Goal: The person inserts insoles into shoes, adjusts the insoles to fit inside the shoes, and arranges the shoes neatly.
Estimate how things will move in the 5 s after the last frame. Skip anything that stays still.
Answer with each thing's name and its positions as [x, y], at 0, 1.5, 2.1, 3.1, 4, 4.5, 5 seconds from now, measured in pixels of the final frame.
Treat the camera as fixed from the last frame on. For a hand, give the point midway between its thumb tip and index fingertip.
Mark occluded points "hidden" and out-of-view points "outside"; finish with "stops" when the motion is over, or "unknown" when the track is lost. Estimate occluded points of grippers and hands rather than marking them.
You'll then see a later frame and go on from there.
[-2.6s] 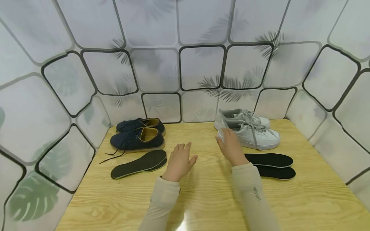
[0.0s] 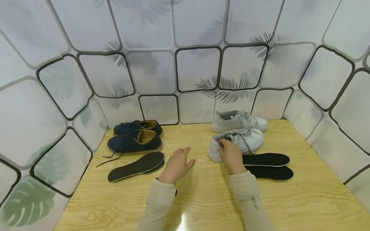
white sneaker: [238, 142] [215, 152] [211, 158] [214, 161] [217, 168] stops
right hand: [218, 146] [205, 164] [212, 167] [220, 154] unknown

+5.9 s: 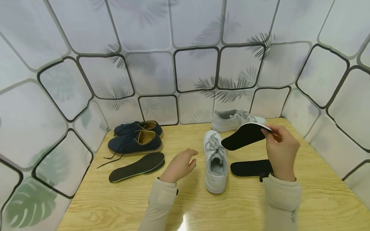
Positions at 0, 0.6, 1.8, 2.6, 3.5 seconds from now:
black insole with white underside: [246, 135] [211, 142] [193, 138] [235, 126] [239, 168]
left hand: [197, 156] [197, 141] [197, 143] [211, 154] [217, 154]
right hand: [263, 127] [221, 142] [202, 143] [234, 132] [236, 154]

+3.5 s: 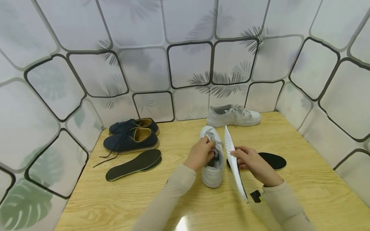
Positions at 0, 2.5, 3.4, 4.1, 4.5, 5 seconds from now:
black insole with white underside: [234, 162] hidden [212, 164] [212, 160] stops

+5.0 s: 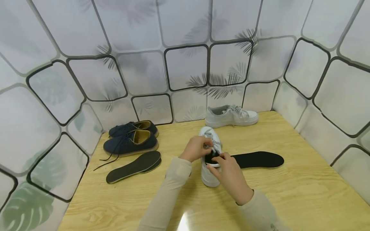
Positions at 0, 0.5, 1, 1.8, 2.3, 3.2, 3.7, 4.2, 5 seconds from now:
right hand: [209, 163] [209, 162] [213, 162] [211, 164] [211, 164] [211, 166] [214, 164] [215, 161] [216, 174]

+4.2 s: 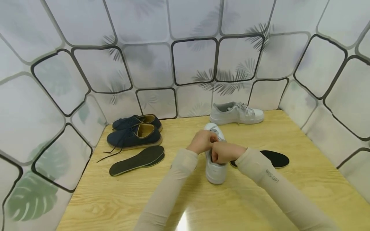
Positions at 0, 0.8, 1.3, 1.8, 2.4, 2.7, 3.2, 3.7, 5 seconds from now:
left hand: [217, 143] [217, 144] [217, 144] [217, 144] [216, 143] [216, 143] [216, 143] [217, 144] [215, 155]
right hand: [220, 159] [220, 172] [218, 157] unknown

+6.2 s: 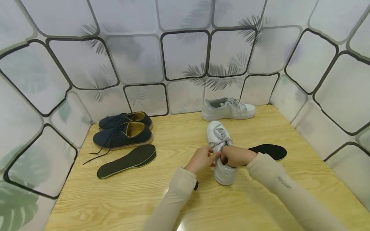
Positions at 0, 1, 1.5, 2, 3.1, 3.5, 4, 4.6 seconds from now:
white sneaker: [228, 110] [228, 110] [228, 110] [230, 110] [214, 114] [202, 121] [188, 135] [195, 145]
left hand: [217, 152] [213, 154] [204, 148] [200, 145] [194, 143] [184, 139] [177, 141] [189, 151]
right hand: [227, 164] [221, 159] [213, 111] [208, 108] [193, 119] [186, 130] [184, 152] [206, 163]

